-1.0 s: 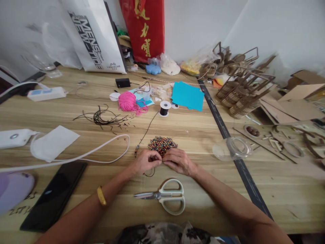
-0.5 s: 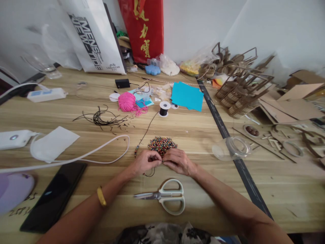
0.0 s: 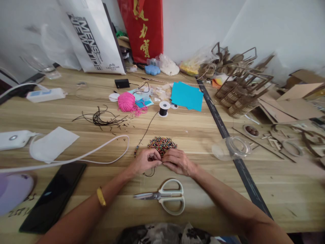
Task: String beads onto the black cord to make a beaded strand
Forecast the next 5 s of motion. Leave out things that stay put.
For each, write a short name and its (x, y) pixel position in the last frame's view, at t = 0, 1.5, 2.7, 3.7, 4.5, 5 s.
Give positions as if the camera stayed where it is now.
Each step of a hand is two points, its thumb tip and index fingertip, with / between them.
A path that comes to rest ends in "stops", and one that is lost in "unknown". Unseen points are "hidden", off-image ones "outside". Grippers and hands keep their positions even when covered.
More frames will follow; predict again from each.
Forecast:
right hand: (164, 165)/(162, 163) (164, 164)/(163, 163) (166, 163)/(163, 163) (174, 152)/(172, 151) (173, 158)/(174, 161) (172, 157)/(171, 158)

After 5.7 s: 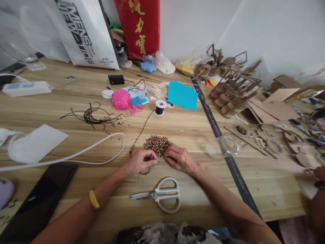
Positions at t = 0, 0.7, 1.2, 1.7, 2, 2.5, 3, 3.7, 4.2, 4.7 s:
right hand: (166, 158)/(165, 159) (165, 158)/(164, 158) (165, 158)/(165, 159) (163, 161)/(162, 161) stops

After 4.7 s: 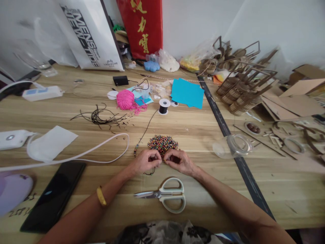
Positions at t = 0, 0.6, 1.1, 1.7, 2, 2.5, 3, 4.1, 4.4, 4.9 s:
small yellow bead: (164, 160) (164, 160) (164, 160) (164, 161) (164, 161) (163, 161) (164, 162) hidden hidden (151, 173)

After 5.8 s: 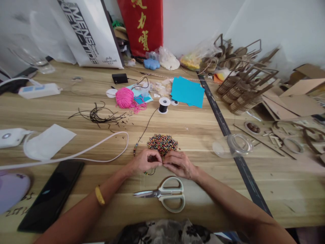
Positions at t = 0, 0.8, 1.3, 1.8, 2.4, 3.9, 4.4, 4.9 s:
right hand: (165, 166)/(163, 166) (176, 150)/(175, 149) (168, 156)/(167, 156) (167, 156)/(165, 155) (167, 158)/(164, 156) (166, 161)/(164, 160) stops

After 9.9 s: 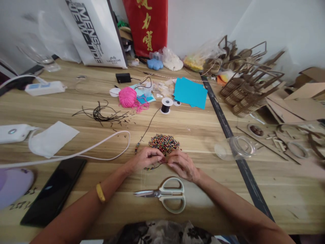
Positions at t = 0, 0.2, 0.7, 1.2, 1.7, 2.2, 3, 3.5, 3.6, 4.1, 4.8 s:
black cord with strung beads: (154, 167) (153, 169) (149, 171) (152, 175) (152, 175) (151, 174) (141, 161) (148, 160) (150, 163) (152, 166) (151, 174)
left hand: (165, 160)/(163, 161) (164, 164)/(164, 162) (164, 163)/(161, 165) (164, 168)/(162, 166) (164, 168)/(161, 166) (163, 165)/(160, 164) (151, 150)/(147, 150) (160, 168)/(157, 169) (163, 167)/(160, 168) (163, 165)/(162, 168) (162, 160)/(162, 162)
right hand: (170, 166)/(167, 165) (169, 165)/(167, 164) (168, 166)/(166, 164) (166, 167)/(164, 165) (166, 168)/(164, 167) (166, 167)/(165, 165) (172, 158)/(171, 159) (177, 152)/(176, 152) (175, 153)/(174, 153) (171, 156)/(174, 157) (171, 159)/(169, 158)

